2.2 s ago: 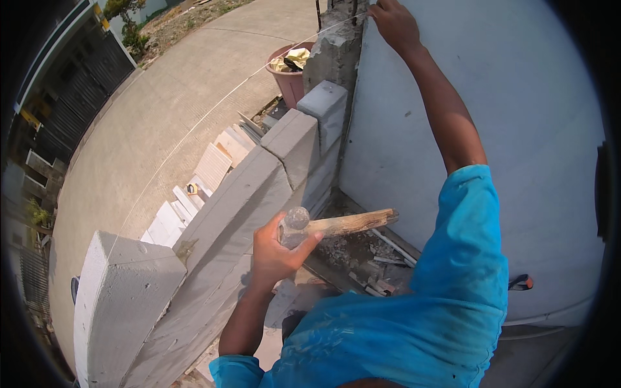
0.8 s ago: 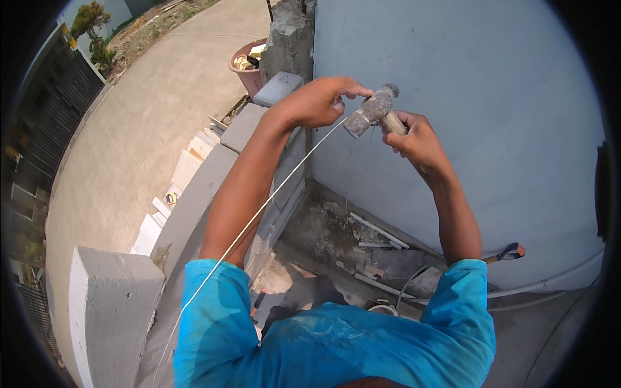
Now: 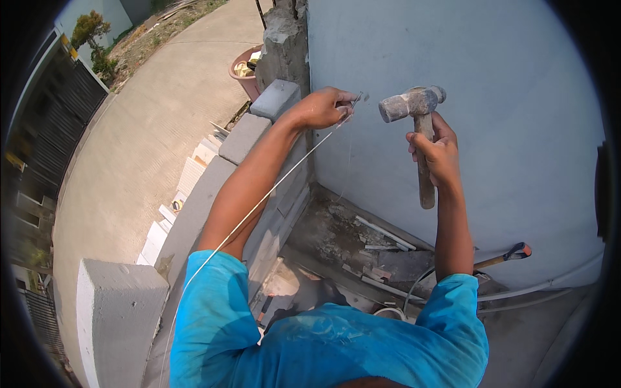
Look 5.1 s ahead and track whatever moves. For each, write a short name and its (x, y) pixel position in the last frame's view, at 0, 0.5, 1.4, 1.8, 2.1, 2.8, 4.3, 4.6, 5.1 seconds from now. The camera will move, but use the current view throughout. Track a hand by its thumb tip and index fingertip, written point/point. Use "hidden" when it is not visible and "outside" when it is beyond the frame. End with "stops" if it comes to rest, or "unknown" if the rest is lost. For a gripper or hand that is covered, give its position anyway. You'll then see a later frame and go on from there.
ball-peen hammer with wooden handle: (423, 131) (427, 223) (403, 247) (390, 208) (383, 73) (346, 38) (335, 237) (262, 186) (46, 272)
white string line with nail: (296, 165) (249, 25) (253, 16) (261, 18) (263, 21) (267, 25) (141, 167) stops
left hand: (354, 107)/(355, 101) (296, 5)/outside (288, 3)/outside (298, 3)/outside (299, 4)/(299, 1) (302, 4)/(303, 2) (112, 319)/(86, 316) (114, 364)/(79, 346) (120, 378)/(84, 357)
right hand: (411, 136)/(412, 118) (422, 219)/(426, 207) (398, 240)/(403, 232) (386, 200)/(390, 192) (363, 66)/(384, 57) (337, 15)/(356, 3) (338, 248)/(331, 231) (287, 202)/(268, 162) (50, 261)/(35, 221)

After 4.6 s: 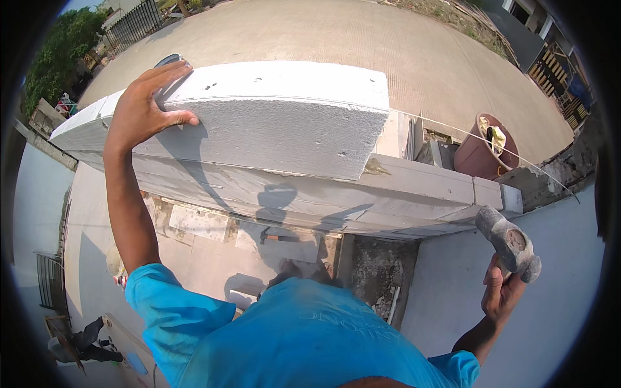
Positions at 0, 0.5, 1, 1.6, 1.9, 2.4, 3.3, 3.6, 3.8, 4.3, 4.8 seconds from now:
ball-peen hammer with wooden handle: (506, 254) (394, 24) (264, 27) (438, 236) (400, 210) (361, 256) (258, 236) (262, 238) stops
mortar bucket with trowel: hidden hidden hidden hidden (218, 318) (218, 318) (241, 333) (238, 327) stops
left hand: (195, 125)/(189, 67) (168, 133)/(167, 76) (177, 125)/(172, 74) (161, 120)/(167, 71) (157, 109)/(156, 81) (186, 282)/(187, 282) (248, 350)/(257, 349) (247, 348)/(255, 344) (263, 351)/(272, 347) (270, 354)/(274, 355) (242, 353)/(248, 352)
right hand: (493, 270)/(509, 244) (430, 45)/(437, 10) (273, 20)/(291, 1) (469, 203)/(459, 196) (417, 163)/(411, 164) (353, 258)/(356, 248) (269, 244)/(270, 239) (305, 258)/(304, 253) (317, 270)/(317, 266) (285, 265)/(286, 262) (257, 235)/(258, 232)

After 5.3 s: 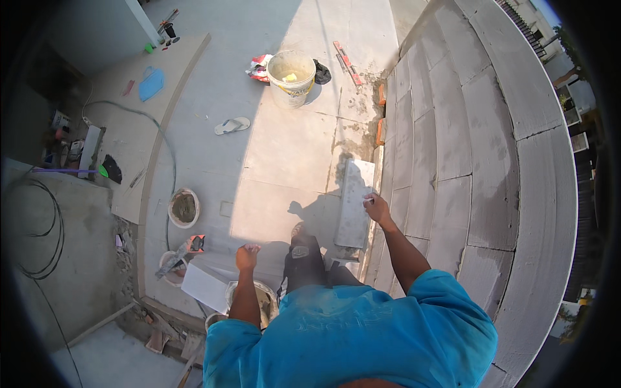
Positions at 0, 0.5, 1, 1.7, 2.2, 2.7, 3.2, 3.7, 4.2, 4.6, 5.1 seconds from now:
yellow and black tape measure: hidden hidden (279, 63) (290, 55) (343, 57) (336, 76) (325, 247) (314, 362) outside outside outside
left hand: (260, 249)/(255, 249) (222, 165)/(226, 170) (252, 146)/(256, 150) (283, 122)/(285, 126) (246, 70)/(245, 74) (341, 87)/(338, 94) (337, 229)/(344, 232) (414, 349)/(429, 348) outside outside outside
right hand: (365, 203)/(366, 199) (364, 165)/(365, 166) (326, 71)/(326, 72) (289, 64)/(287, 60) (340, 58)/(337, 63) (323, 75)/(351, 87) (325, 224)/(338, 245) (316, 337)/(313, 333) (232, 346)/(229, 347) (205, 355)/(204, 351) outside

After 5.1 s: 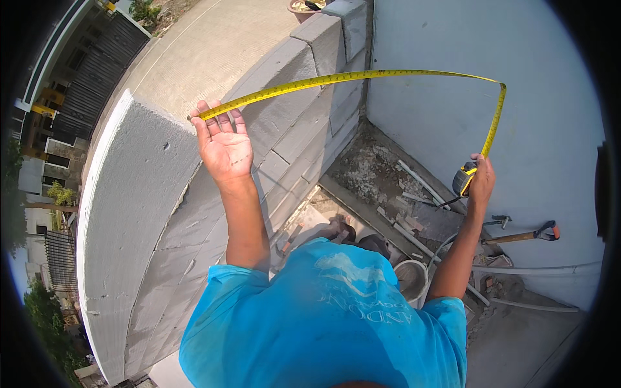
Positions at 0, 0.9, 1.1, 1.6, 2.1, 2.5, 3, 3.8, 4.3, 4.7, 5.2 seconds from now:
mortar bucket with trowel: (344, 326) (344, 326) (344, 326) (344, 326) (344, 326) (344, 326) (344, 326) (344, 326) (344, 318) (314, 334) (287, 329)
yellow and black tape measure: (466, 179) (424, 69) (413, 76) (408, 84) (409, 86) (398, 99) (433, 71) (344, 224) (305, 274) (280, 278) (270, 282)
left hand: (191, 121)/(194, 110) (144, 192)/(142, 178) (135, 201)/(133, 187) (130, 209)/(129, 194) (131, 207)/(130, 194) (125, 210)/(124, 198) (178, 171)/(172, 166) (318, 267)/(319, 256) (361, 323)/(367, 319) (338, 335)/(340, 335) (297, 322)/(304, 323)
right hand: (480, 157)/(469, 158) (418, 39)/(414, 47) (416, 35)/(418, 46) (414, 38)/(413, 48) (414, 40)/(413, 50) (415, 43)/(412, 51) (417, 55)/(412, 64) (329, 234)/(322, 226) (288, 285)/(301, 273) (271, 284)/(282, 277) (265, 285)/(277, 279)

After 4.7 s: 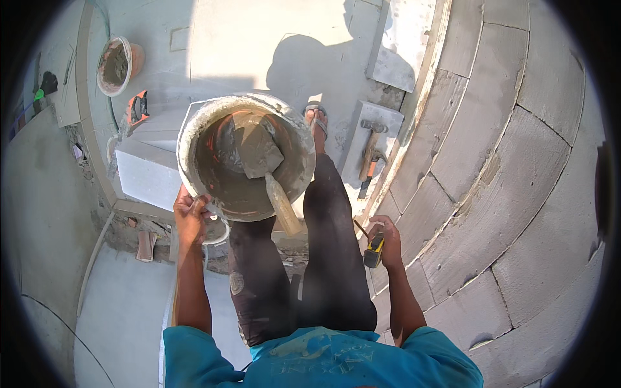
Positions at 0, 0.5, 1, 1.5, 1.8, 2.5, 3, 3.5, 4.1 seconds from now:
mortar bucket with trowel: (247, 155) (300, 27) (291, 46) stops
yellow and black tape measure: (374, 250) (389, 219) (261, 194) (208, 183) (210, 167) (316, 190) (296, 204) (315, 183) (329, 213)
short white concrete block: (147, 175) (147, 175) (147, 175) (155, 171) (146, 165) (192, 54) hidden hidden hidden
long white concrete block: (167, 147) (167, 147) (167, 147) (167, 147) (167, 147) (167, 147) (167, 147) (202, 168) (240, 159)
left hand: (207, 190)/(202, 172) (289, 48)/(276, 49) (152, 206)/(151, 208) (164, 206)/(169, 201) (151, 194)/(142, 201) (200, 47)/(168, 55) (115, 164)/(121, 167) (146, 170)/(147, 173) (306, 139)/(291, 117)
right hand: (388, 222)/(370, 221) (398, 191)/(378, 197) (237, 180)/(247, 161) (189, 171)/(196, 144) (187, 152)/(196, 137) (309, 160)/(310, 161) (289, 179)/(303, 171) (311, 162)/(324, 151) (338, 188)/(339, 185)

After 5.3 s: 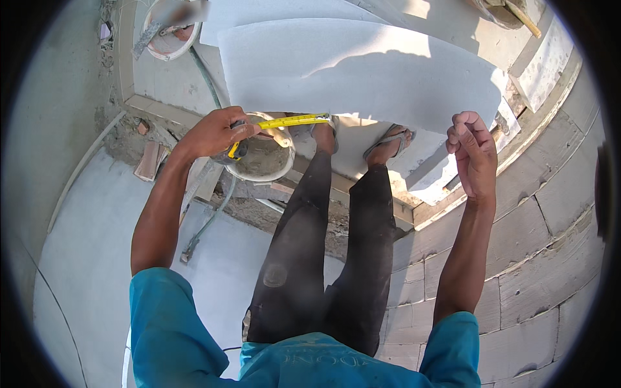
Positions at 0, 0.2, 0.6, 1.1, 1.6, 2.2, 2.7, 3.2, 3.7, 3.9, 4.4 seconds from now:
yellow and black tape measure: (231, 148) (236, 152) (237, 140) (188, 71) (195, 66) (192, 64) (175, 73) (183, 67) (185, 67) (188, 58) (198, 58)
left hand: (262, 135)/(251, 139) (267, 128)/(262, 136) (272, 118)/(274, 122) (219, 49)/(212, 58) (220, 45)/(217, 51) (211, 42)/(214, 47) (203, 57)/(204, 58) (211, 44)/(212, 48) (215, 40)/(208, 48) (212, 39)/(206, 48) (200, 40)/(194, 50)
right hand: (447, 123)/(442, 115) (358, 114)/(364, 93) (352, 114)/(353, 104) (476, 80)/(475, 68) (485, 75)/(484, 62) (499, 78)/(500, 71) (505, 86)/(507, 79) (502, 80)/(505, 72) (498, 76)/(503, 70) (496, 78)/(501, 75) (492, 67)/(496, 70)

